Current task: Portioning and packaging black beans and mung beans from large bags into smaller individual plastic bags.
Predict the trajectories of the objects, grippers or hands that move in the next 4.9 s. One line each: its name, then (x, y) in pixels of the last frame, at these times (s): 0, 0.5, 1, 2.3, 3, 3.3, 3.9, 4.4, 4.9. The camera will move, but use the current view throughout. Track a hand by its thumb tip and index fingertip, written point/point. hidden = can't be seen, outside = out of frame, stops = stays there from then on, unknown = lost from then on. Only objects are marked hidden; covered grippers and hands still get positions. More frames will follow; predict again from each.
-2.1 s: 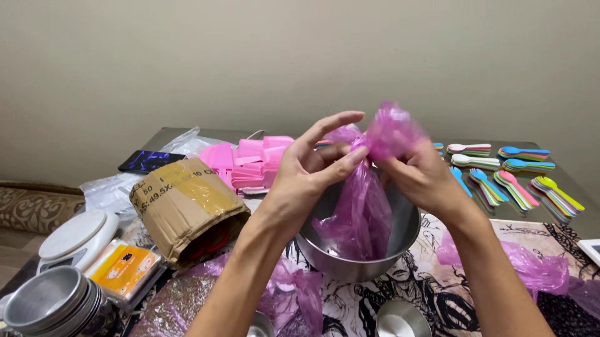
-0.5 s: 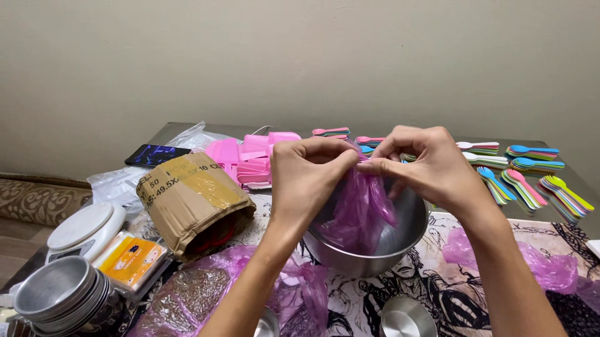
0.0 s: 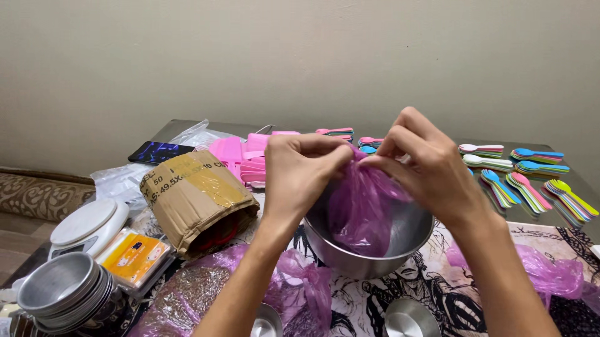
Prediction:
pink plastic bag for mung beans: (362, 204) (358, 200) (362, 204) (375, 193) (359, 180) (361, 168) (370, 170) (360, 177) (364, 183)
left hand: (346, 153)/(357, 151) (356, 144)/(360, 138) (355, 155)/(365, 157) (360, 152)/(362, 124) (372, 144)/(373, 142) (358, 126)/(357, 126) (347, 127)/(348, 131) (356, 123)/(348, 119) (361, 137)/(364, 130)
right hand: (366, 159)/(384, 160) (365, 154)/(365, 144) (370, 153)/(369, 149) (399, 129)/(395, 139) (408, 114)/(390, 125) (378, 171)/(380, 152) (407, 137)/(400, 126) (404, 152)/(396, 130) (404, 132)/(388, 140)

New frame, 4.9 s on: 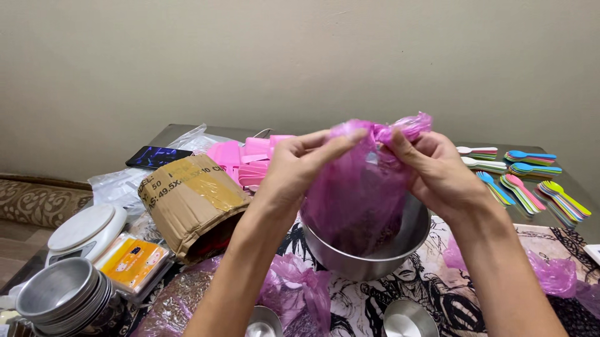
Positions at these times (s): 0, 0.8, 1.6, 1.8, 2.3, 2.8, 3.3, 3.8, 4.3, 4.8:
pink plastic bag for mung beans: (358, 185) (354, 155) (357, 170) (365, 165) (428, 125) (403, 107) (383, 143) (348, 177) (340, 203) (339, 204)
left hand: (354, 140)/(357, 133) (304, 106)/(310, 97) (351, 116)/(352, 104) (360, 125)/(358, 96) (412, 254)/(399, 170) (383, 226)/(384, 180) (324, 217)/(331, 191) (304, 214)/(313, 187) (314, 223)/(308, 211) (313, 226)/(322, 193)
right hand: (396, 136)/(381, 143) (427, 121)/(417, 133) (344, 190)/(363, 179) (361, 150)/(368, 168) (444, 105)/(438, 98) (459, 98)/(455, 71) (427, 124)/(419, 118) (382, 164)/(379, 173) (368, 228)/(360, 198) (348, 197)/(345, 193)

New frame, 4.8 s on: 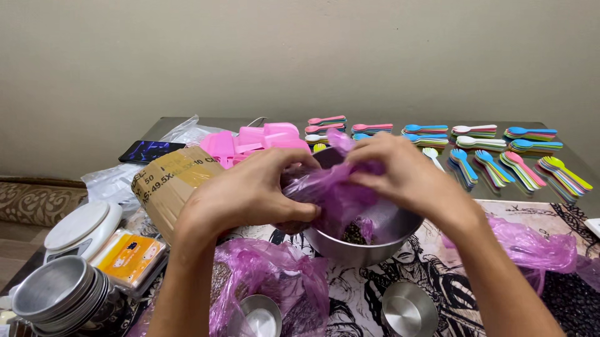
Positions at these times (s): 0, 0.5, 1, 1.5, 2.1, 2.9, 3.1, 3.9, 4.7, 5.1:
pink plastic bag for mung beans: (336, 192) (345, 184) (358, 174) (357, 178) (367, 147) (353, 145) (361, 146) (367, 157) (361, 152) (359, 156)
left hand: (309, 216)/(318, 182) (327, 190)/(329, 154) (336, 166)/(328, 134) (325, 166)/(337, 166) (330, 123)/(334, 122) (337, 130)/(320, 142) (359, 186)/(311, 195) (346, 162)/(331, 187) (330, 144)/(331, 158) (325, 138)/(328, 147)
right hand: (345, 185)/(341, 180) (357, 205)/(350, 166) (366, 131)/(360, 132) (377, 170)/(370, 159) (400, 107)/(397, 104) (347, 169)/(363, 186) (364, 137)/(370, 155) (357, 213)/(360, 201) (351, 221)/(347, 186) (341, 193)/(344, 184)

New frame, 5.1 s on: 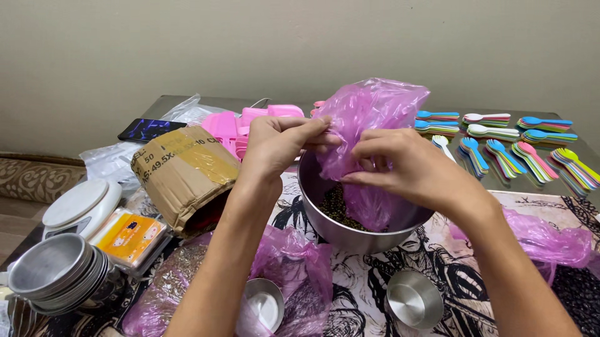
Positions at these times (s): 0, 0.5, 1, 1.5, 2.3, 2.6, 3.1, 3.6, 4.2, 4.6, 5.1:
pink plastic bag for mung beans: (367, 140) (372, 155) (374, 150) (373, 151) (378, 155) (379, 158) (384, 158) (383, 166) (397, 146) (430, 147) (421, 142)
left hand: (331, 120)/(334, 130) (341, 119)/(336, 104) (355, 133)/(366, 127) (354, 136)/(355, 137) (355, 121)/(351, 117) (348, 108)/(345, 104) (373, 123)/(365, 109) (382, 130)/(373, 119) (344, 114)/(319, 117) (359, 132)/(351, 144) (360, 159)/(360, 157)
right hand: (346, 179)/(350, 169) (381, 133)/(392, 155) (387, 137)/(387, 129) (385, 134)/(382, 115) (385, 123)/(378, 96) (395, 112)/(402, 79) (411, 92)/(424, 62) (379, 118)/(376, 88) (451, 100)/(452, 86) (489, 68)/(501, 52) (469, 59)/(487, 44)

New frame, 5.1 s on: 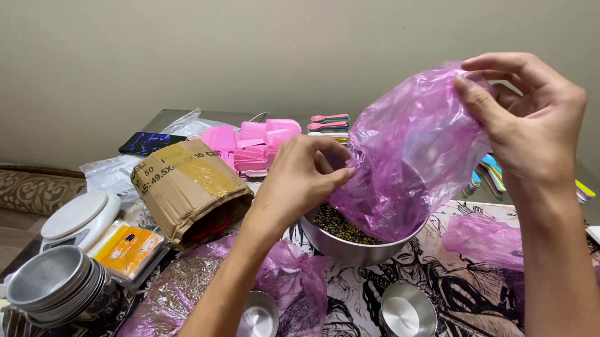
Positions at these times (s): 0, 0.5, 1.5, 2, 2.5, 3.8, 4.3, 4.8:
pink plastic bag for mung beans: (411, 157) (387, 164) (380, 180) (382, 182) (378, 181) (379, 178) (381, 177) (379, 171)
left hand: (353, 173)/(353, 171) (347, 146)/(353, 141) (346, 153)/(352, 145) (354, 173)/(366, 132) (355, 151)/(358, 151) (339, 154)/(351, 135) (356, 164)/(362, 136) (362, 161)/(362, 146)
right hand: (452, 81)/(468, 68) (368, 153)/(369, 146) (366, 160)/(359, 161) (375, 145)/(375, 158) (372, 157)/(371, 151) (372, 135)/(372, 138) (381, 132)/(381, 133) (378, 135)/(380, 129)

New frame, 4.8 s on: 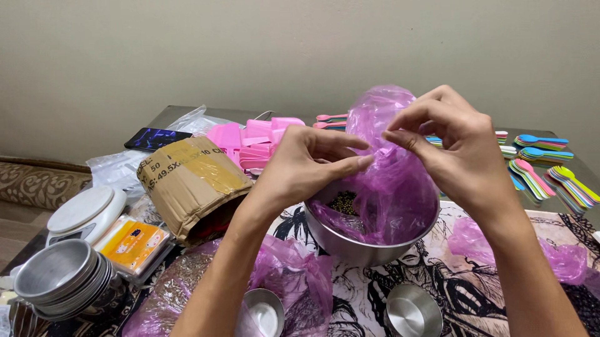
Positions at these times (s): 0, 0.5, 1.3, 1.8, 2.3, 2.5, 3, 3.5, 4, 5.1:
pink plastic bag for mung beans: (386, 170) (386, 169) (379, 173) (376, 174) (372, 174) (371, 175) (373, 172) (376, 166) (388, 105) (382, 130)
left hand: (370, 160)/(370, 146) (362, 160)/(365, 143) (350, 135)/(359, 122) (354, 152)/(362, 152) (347, 150)/(360, 132) (354, 162)/(362, 140) (347, 155)/(364, 140) (340, 132)/(352, 121) (316, 122)/(329, 121) (386, 161)/(379, 165)
right hand: (386, 135)/(389, 129) (390, 118)/(398, 120) (383, 140)/(382, 142) (378, 137)/(379, 135) (373, 138)/(363, 132) (373, 138)/(364, 138) (381, 127)/(372, 132) (403, 126)/(421, 125) (424, 124)/(424, 114) (412, 102)/(410, 82)

